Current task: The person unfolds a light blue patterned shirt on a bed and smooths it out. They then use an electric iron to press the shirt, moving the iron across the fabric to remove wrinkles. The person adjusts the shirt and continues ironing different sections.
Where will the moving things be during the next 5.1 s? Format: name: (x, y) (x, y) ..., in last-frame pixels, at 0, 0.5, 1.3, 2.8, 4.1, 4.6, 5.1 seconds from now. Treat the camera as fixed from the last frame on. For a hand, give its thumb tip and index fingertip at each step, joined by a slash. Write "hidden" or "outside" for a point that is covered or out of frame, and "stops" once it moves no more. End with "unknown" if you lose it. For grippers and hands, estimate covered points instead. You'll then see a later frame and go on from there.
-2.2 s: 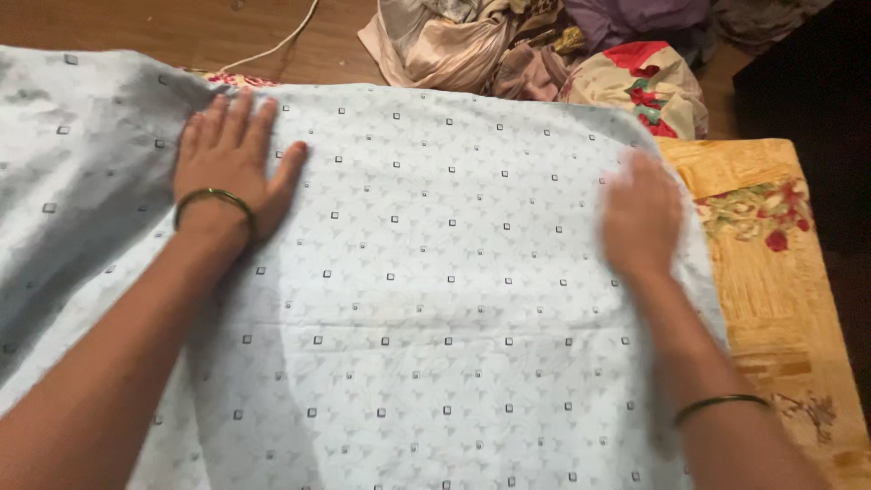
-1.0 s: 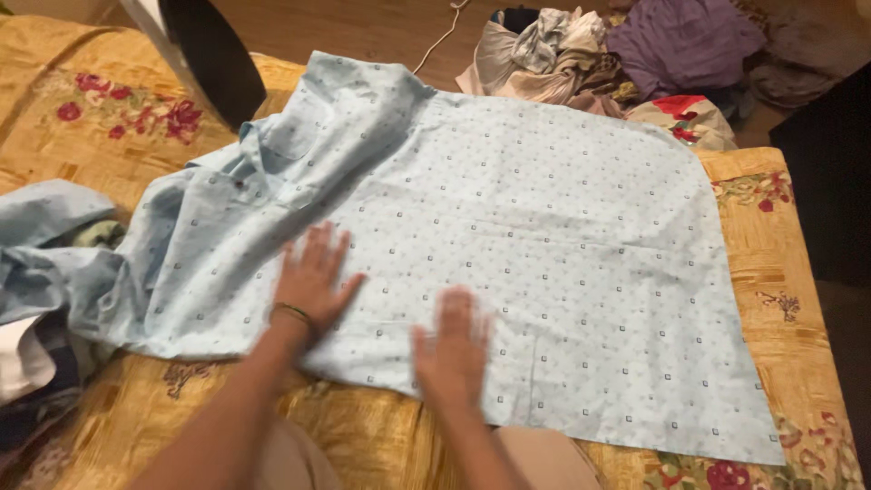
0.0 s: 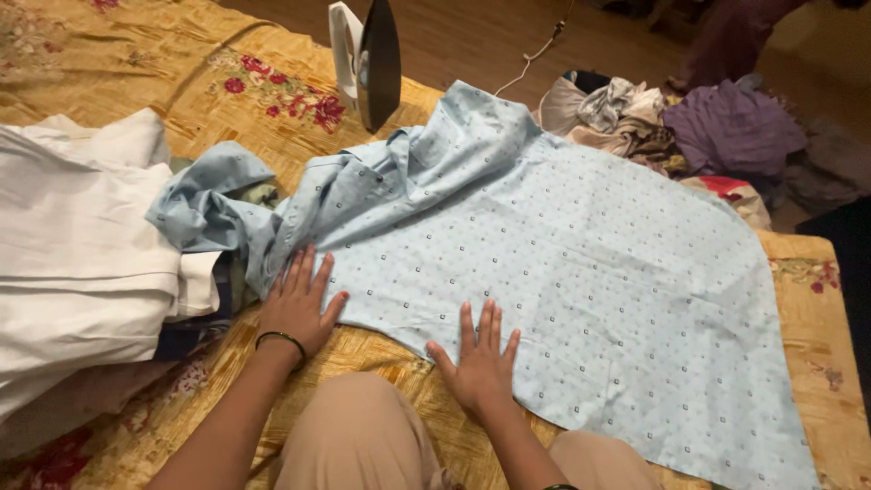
white electric iron: (369, 64) (369, 64) (369, 64) (425, 103) (684, 334) (686, 327) (709, 317)
left hand: (345, 296)/(330, 253) (348, 305)/(327, 258) (326, 183)/(286, 119) (342, 121)/(309, 64) (576, 294)/(571, 248) (578, 296)/(567, 247) (562, 295)/(557, 250)
right hand: (432, 346)/(472, 303) (407, 329)/(403, 264) (357, 187)/(343, 148) (409, 66)/(414, 78) (735, 335)/(723, 328) (737, 325)/(725, 320) (630, 279)/(645, 267)

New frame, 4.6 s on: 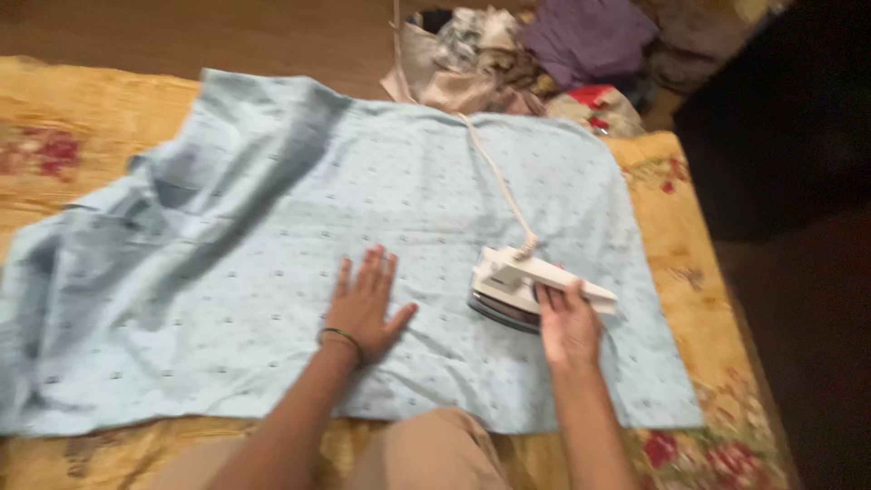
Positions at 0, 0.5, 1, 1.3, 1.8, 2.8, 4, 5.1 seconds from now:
white electric iron: (539, 294) (528, 297) (521, 294) (510, 284) (495, 247) (432, 265) (477, 322) (539, 283)
left hand: (412, 305)/(388, 252) (393, 311)/(376, 261) (391, 308)/(377, 260) (381, 299)/(370, 255) (374, 295)/(367, 253) (366, 289)/(345, 245) (357, 333)/(354, 286) (355, 333)/(357, 288)
right hand: (578, 280)/(570, 276) (445, 278)/(457, 259) (507, 281)/(532, 286) (492, 248)/(513, 270) (485, 205)/(508, 232) (419, 227)/(450, 254) (449, 312)/(490, 298) (559, 264)/(557, 250)

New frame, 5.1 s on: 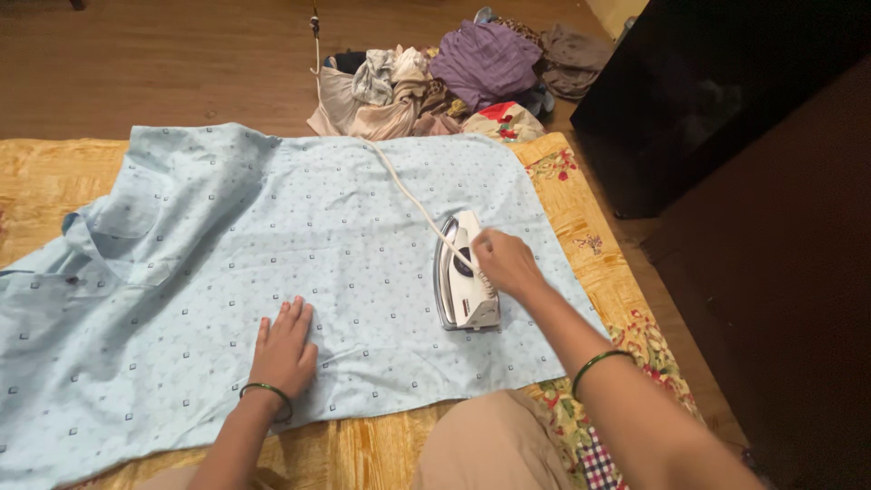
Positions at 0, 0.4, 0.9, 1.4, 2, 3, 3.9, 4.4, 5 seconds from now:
white electric iron: (465, 272) (458, 287) (386, 319) (371, 307) (365, 313) (430, 274) (409, 285) (426, 292) (442, 255)
left hand: (308, 346)/(305, 305) (306, 352)/(305, 308) (275, 306)/(266, 255) (283, 258)/(316, 212) (340, 259)/(367, 255) (312, 254)/(319, 261) (352, 324)/(356, 320) (358, 299)/(329, 261) (350, 278)/(319, 241)
right hand: (480, 254)/(477, 243) (457, 262)/(468, 274) (377, 303)/(397, 300) (373, 310)/(373, 287) (370, 322)/(380, 309) (420, 245)/(444, 252) (393, 276)/(410, 270) (400, 281)/(420, 274) (426, 245)/(431, 240)

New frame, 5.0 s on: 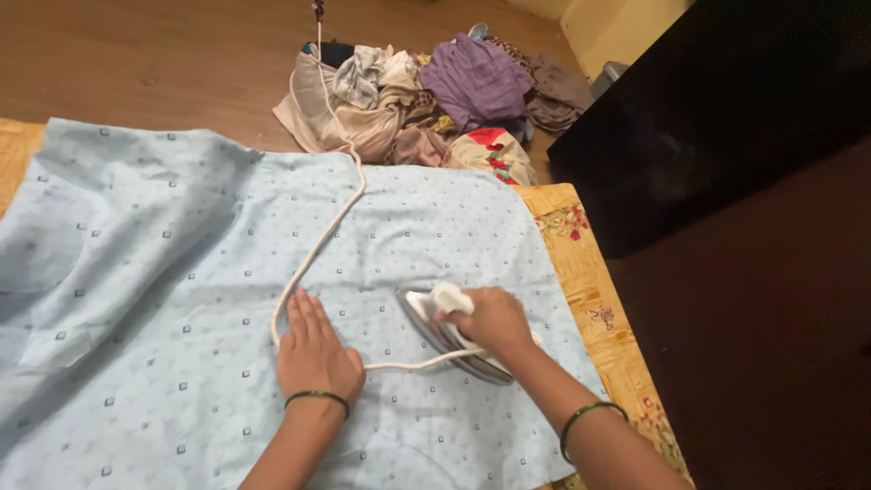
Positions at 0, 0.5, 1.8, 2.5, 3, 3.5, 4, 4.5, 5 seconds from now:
white electric iron: (460, 332) (456, 262) (400, 294) (388, 277) (363, 384) (336, 238) (314, 381) (309, 304) (312, 258)
left hand: (343, 349)/(307, 298) (325, 340)/(300, 285) (273, 306)/(229, 255) (257, 323)/(237, 271) (240, 358)/(204, 303) (197, 330)/(166, 277) (169, 336)/(149, 288) (166, 339)/(146, 290) (166, 337)/(140, 287)
right hand: (443, 318)/(446, 310) (435, 233)/(462, 236) (369, 286)/(382, 271) (363, 247)/(381, 246) (338, 402)/(350, 372) (297, 229)/(318, 209) (291, 402)/(299, 379) (268, 310)/(283, 290) (269, 231)/(303, 229)

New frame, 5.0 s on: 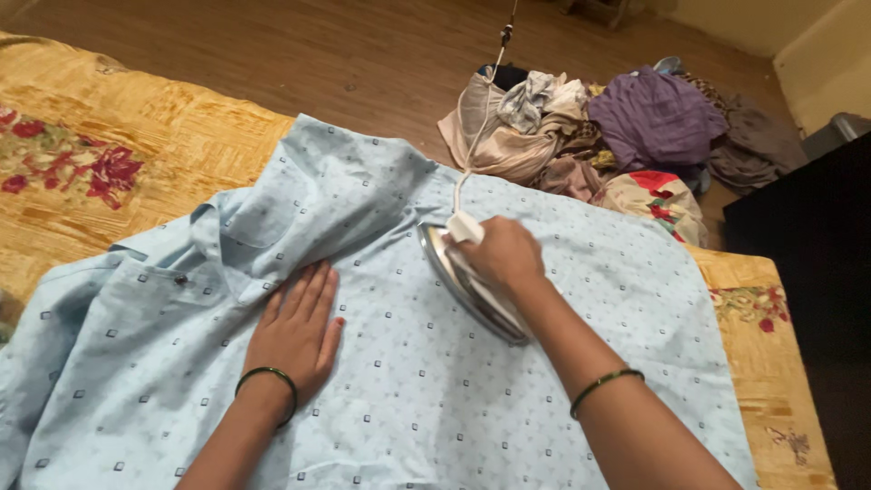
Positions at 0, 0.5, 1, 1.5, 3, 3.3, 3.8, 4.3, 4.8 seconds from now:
white electric iron: (476, 278) (545, 402) (728, 433) outside outside (741, 479) (714, 440) (639, 445) (685, 321)
left hand: (338, 323)/(329, 271) (359, 337)/(349, 286) (402, 374)/(402, 316) (617, 393)/(625, 327) outside/(623, 406) (635, 462)/(618, 377) (525, 421)/(515, 342) (500, 381)/(484, 305) (505, 362)/(481, 292)
right hand: (443, 242)/(473, 245) (506, 392)/(525, 373) (703, 382)/(734, 400) (638, 480)/(661, 478) outside (734, 425)/(766, 450) (689, 395)/(722, 412) (603, 449)/(615, 415) (664, 279)/(696, 291)

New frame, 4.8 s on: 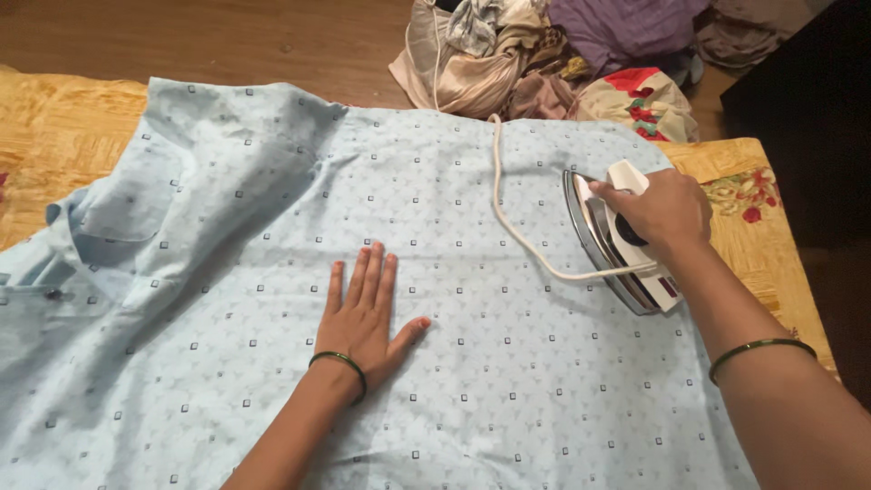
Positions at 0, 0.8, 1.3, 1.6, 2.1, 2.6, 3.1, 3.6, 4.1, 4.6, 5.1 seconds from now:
white electric iron: (622, 237) (553, 336) (593, 239) (515, 359) (514, 304) (526, 226) (552, 340) (553, 335) (553, 335) (540, 333) (445, 365)
left hand: (425, 321)/(386, 253) (395, 305)/(349, 243) (391, 299)/(349, 238) (376, 298)/(339, 241) (356, 290)/(324, 240) (353, 285)/(325, 233) (357, 298)/(329, 245) (358, 297)/(329, 242) (362, 301)/(324, 243) (362, 303)/(323, 245) (288, 278)/(294, 241)
right hand: (594, 195)/(634, 201) (530, 336)/(533, 296) (557, 195)/(594, 204) (481, 337)/(509, 334) (489, 302)/(501, 279) (494, 187)/(525, 190) (509, 305)/(556, 279) (484, 246)/(499, 244) (623, 244)/(650, 208) (521, 297)/(551, 286) (403, 370)/(420, 341)

